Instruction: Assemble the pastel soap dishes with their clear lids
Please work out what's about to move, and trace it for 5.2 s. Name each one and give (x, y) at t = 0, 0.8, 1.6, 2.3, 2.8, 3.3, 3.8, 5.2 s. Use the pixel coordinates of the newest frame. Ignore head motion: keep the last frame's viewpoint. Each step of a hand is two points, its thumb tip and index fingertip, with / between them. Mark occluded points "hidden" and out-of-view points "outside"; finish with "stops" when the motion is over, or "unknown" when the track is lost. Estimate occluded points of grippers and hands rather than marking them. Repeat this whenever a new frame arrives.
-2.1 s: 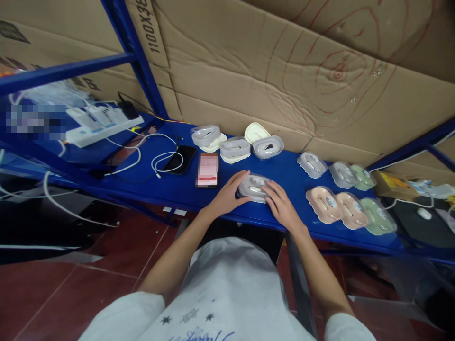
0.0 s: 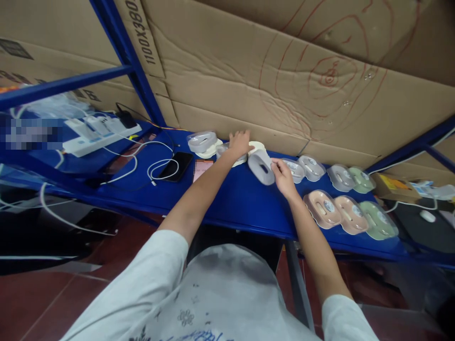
gray slotted soap dish insert: (261, 168) (266, 189) (273, 187) (248, 191) (246, 193) (247, 198) (248, 198) (264, 183)
cream soap dish base: (257, 149) (260, 160) (239, 181) (246, 197) (245, 200) (247, 204) (247, 205) (263, 189)
clear soap dish lid: hidden (259, 154) (259, 154) (259, 154) (257, 156) (267, 180) (259, 183) (265, 180)
left hand: (252, 149)/(249, 131) (246, 155)/(251, 152) (234, 195)/(235, 186) (238, 205)/(245, 193) (239, 205)/(242, 196) (238, 209)/(242, 201) (237, 209)/(242, 185) (242, 179)/(246, 164)
right hand: (272, 164)/(267, 162) (268, 168)/(269, 165) (274, 198)/(270, 189) (251, 209)/(236, 197) (255, 165)/(255, 164) (276, 183)/(277, 175) (269, 194)/(265, 182) (268, 194)/(266, 183)

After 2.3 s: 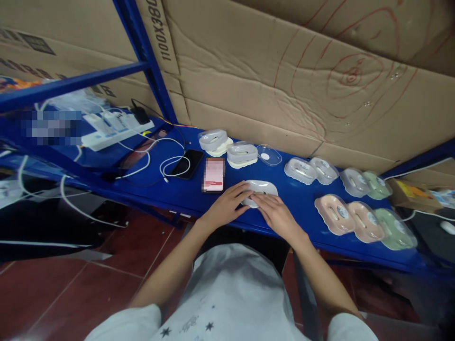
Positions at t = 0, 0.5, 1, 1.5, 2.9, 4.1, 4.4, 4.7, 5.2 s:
gray slotted soap dish insert: (259, 191) (257, 194) (259, 199) (259, 199) (275, 184) (283, 165) stops
cream soap dish base: (257, 198) (257, 201) (258, 206) (259, 206) (274, 190) (283, 171) stops
clear soap dish lid: (269, 155) (268, 156) (277, 181) (270, 184) (276, 181) (284, 163) stops
gray slotted soap dish insert: (242, 152) (242, 152) (242, 152) (242, 152) (242, 152) (293, 190) (289, 189) (268, 196) (263, 198)
cream soap dish base: (241, 164) (241, 164) (241, 164) (241, 164) (247, 167) (262, 199) (263, 202) (263, 209) (261, 204)
left hand: (248, 206)/(256, 193) (249, 206)/(253, 197) (249, 209)/(253, 202) (248, 209)/(253, 186) (253, 179)/(258, 165) (249, 207)/(257, 200) (249, 209)/(259, 196) (250, 209)/(258, 192) (247, 165)/(248, 154)
right hand: (262, 210)/(247, 198) (266, 165)/(265, 164) (287, 185)/(288, 176) (280, 196)/(276, 183) (278, 195)/(277, 184) (291, 204)/(289, 195) (289, 201)/(283, 195) (274, 210)/(266, 202) (267, 212)/(262, 201)

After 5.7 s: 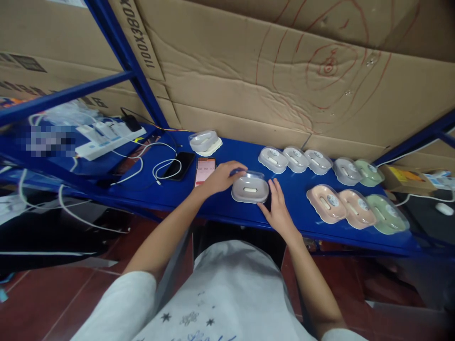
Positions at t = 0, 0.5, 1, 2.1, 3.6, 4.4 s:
gray slotted soap dish insert: (250, 189) (252, 188) (257, 184) (255, 186) (265, 183) (278, 179)
cream soap dish base: (250, 196) (251, 195) (256, 190) (254, 191) (265, 188) (279, 186)
clear soap dish lid: (248, 178) (252, 185) (258, 181) hidden (266, 180) (278, 176)
gray slotted soap dish insert: (203, 140) (203, 140) (205, 139) (255, 173) (239, 162) (236, 164)
cream soap dish base: (210, 149) (210, 149) (210, 149) (210, 149) (233, 147) (240, 197)
left hand: (246, 173)/(248, 170) (246, 199)/(250, 188) (208, 148)/(204, 139) (248, 186)/(253, 180) (225, 157)/(227, 154) (233, 208)/(236, 205)
right hand: (260, 202)/(269, 180) (262, 202)/(259, 185) (266, 198)/(266, 183) (265, 192)/(268, 175) (265, 193)/(274, 184) (247, 170)/(243, 168)

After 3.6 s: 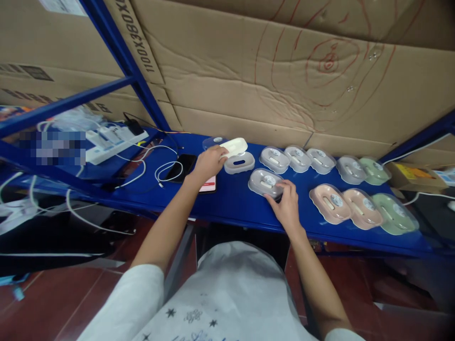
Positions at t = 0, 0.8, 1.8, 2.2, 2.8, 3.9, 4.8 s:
gray slotted soap dish insert: (266, 184) (279, 180) (279, 180) (279, 180) (279, 180) (268, 173) (250, 150)
cream soap dish base: (265, 189) (279, 187) (279, 187) (279, 187) (279, 187) (267, 179) (251, 157)
clear soap dish lid: (267, 181) (279, 177) (279, 177) (279, 177) (279, 177) (267, 172) (239, 139)
gray slotted soap dish insert: (240, 163) (236, 164) (242, 195) (244, 192) (246, 191) (238, 173) (231, 152)
cream soap dish base: (233, 148) (241, 199) (241, 202) (244, 200) (246, 198) (238, 180) (233, 160)
clear soap dish lid: (214, 142) (214, 142) (214, 142) (215, 144) (244, 180) (236, 171) (230, 147)
left hand: (225, 158)/(227, 155) (234, 210)/(237, 206) (235, 209)/(234, 199) (227, 161)/(226, 153) (237, 185)/(242, 174) (229, 180)/(236, 168) (234, 156)/(236, 147)
right hand: (267, 194)/(276, 184) (247, 171)/(244, 169) (257, 206)/(246, 202) (255, 206)/(247, 201) (257, 203)/(265, 180) (274, 182)/(275, 170) (273, 160)/(274, 150)

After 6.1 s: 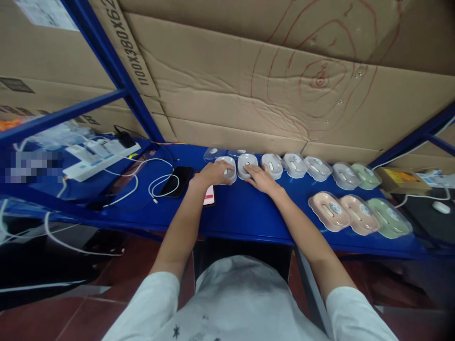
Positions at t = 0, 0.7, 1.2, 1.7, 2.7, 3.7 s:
gray slotted soap dish insert: (294, 166) (294, 166) (294, 166) (293, 165) (291, 164) (278, 165)
gray slotted soap dish insert: (272, 166) (272, 164) (270, 160) (258, 157) stops
clear soap dish lid: (272, 163) (272, 161) (250, 146) stops
gray slotted soap dish insert: (226, 170) (231, 154) (227, 155) stops
cream soap dish base: (227, 178) (219, 172) stops
left hand: (231, 181)/(234, 171) (236, 169)/(241, 158) (251, 183)/(258, 168) (246, 180)/(254, 166) (245, 176)/(250, 167) (242, 172)/(245, 163)
right hand: (245, 178)/(243, 168) (274, 175)/(271, 165) (270, 168)/(269, 163) (294, 170)/(292, 159) (289, 171)/(290, 164) unknown

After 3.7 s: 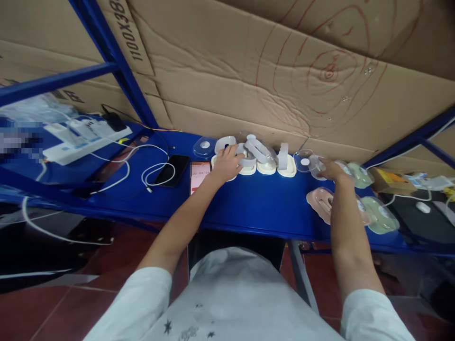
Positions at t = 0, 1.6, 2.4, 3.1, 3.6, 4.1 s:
gray slotted soap dish insert: hidden (319, 168) (317, 164) (291, 148) (299, 154) (299, 154)
gray soap dish with clear lid: (343, 170) (343, 170) (343, 170) (343, 170) (341, 174) (333, 173)

